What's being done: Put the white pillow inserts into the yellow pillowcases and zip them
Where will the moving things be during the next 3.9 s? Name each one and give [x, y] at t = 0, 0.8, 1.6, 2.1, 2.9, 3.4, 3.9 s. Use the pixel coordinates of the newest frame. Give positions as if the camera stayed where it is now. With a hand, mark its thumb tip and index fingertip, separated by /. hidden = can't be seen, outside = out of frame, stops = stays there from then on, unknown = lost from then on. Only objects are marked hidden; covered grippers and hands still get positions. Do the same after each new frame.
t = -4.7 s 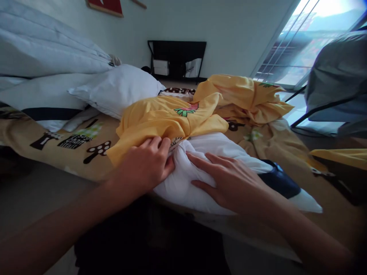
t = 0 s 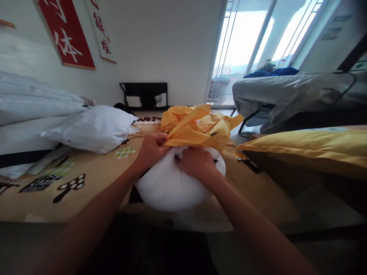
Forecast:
white pillow insert with navy stripe: [175, 180] [161, 171] [148, 166] [169, 140] [175, 133] [155, 131] [148, 133]
yellow rabbit-print pillowcase: [195, 128] [167, 123] [144, 126] [138, 119] [146, 112] [136, 119] [135, 123]
left hand: [176, 145]/[170, 149] [141, 156]/[137, 159] [128, 156]/[126, 157] [147, 140]/[147, 140] [151, 149]/[150, 145] [136, 150]/[131, 151] [127, 149]/[123, 151]
right hand: [178, 155]/[185, 156] [176, 171]/[177, 156] [150, 168]/[146, 152] [148, 163]/[152, 147] [170, 158]/[158, 147] [146, 153]/[139, 141] [136, 154]/[135, 148]

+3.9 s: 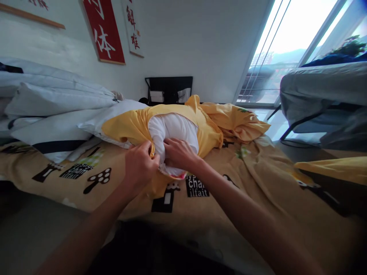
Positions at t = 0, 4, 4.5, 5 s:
white pillow insert with navy stripe: [175, 134] [170, 137] [177, 133] [181, 148]
yellow rabbit-print pillowcase: [166, 122] [201, 156] [201, 161] [207, 172]
left hand: [154, 153]/[151, 155] [127, 164]/[125, 169] [123, 157]/[121, 162] [129, 193]/[136, 195]

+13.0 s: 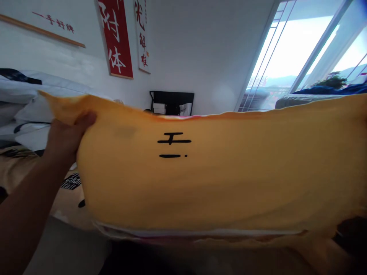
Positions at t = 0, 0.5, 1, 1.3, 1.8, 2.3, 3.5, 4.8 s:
white pillow insert with navy stripe: [195, 231] outside outside outside outside outside outside hidden
yellow rabbit-print pillowcase: [206, 168] [182, 203] [185, 202] [190, 212] [203, 211] [192, 222] [197, 215] outside
left hand: [98, 116]/[91, 112] [48, 58]/[90, 99] [115, 154]/[125, 146] [131, 140]/[132, 126] [68, 109]/[83, 140] [112, 93]/[80, 90] [97, 114]/[61, 117] unknown

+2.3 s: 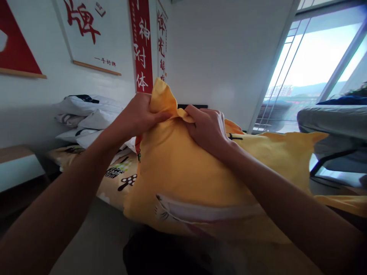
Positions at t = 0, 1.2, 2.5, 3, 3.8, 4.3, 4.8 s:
white pillow insert with navy stripe: [206, 212] [211, 219] [206, 230] [208, 228] [202, 224] [203, 221] [207, 217]
left hand: [175, 113]/[161, 112] [163, 121]/[148, 122] [167, 125]/[158, 121] [165, 119]/[165, 114] [162, 119]/[162, 116] [155, 109]/[156, 110] [171, 113]/[165, 112]
right hand: [189, 122]/[188, 123] [202, 112]/[214, 124] [186, 127]/[186, 130] [171, 124]/[182, 125] [168, 121]/[171, 123] [169, 121]/[184, 126] [168, 127]/[185, 129]

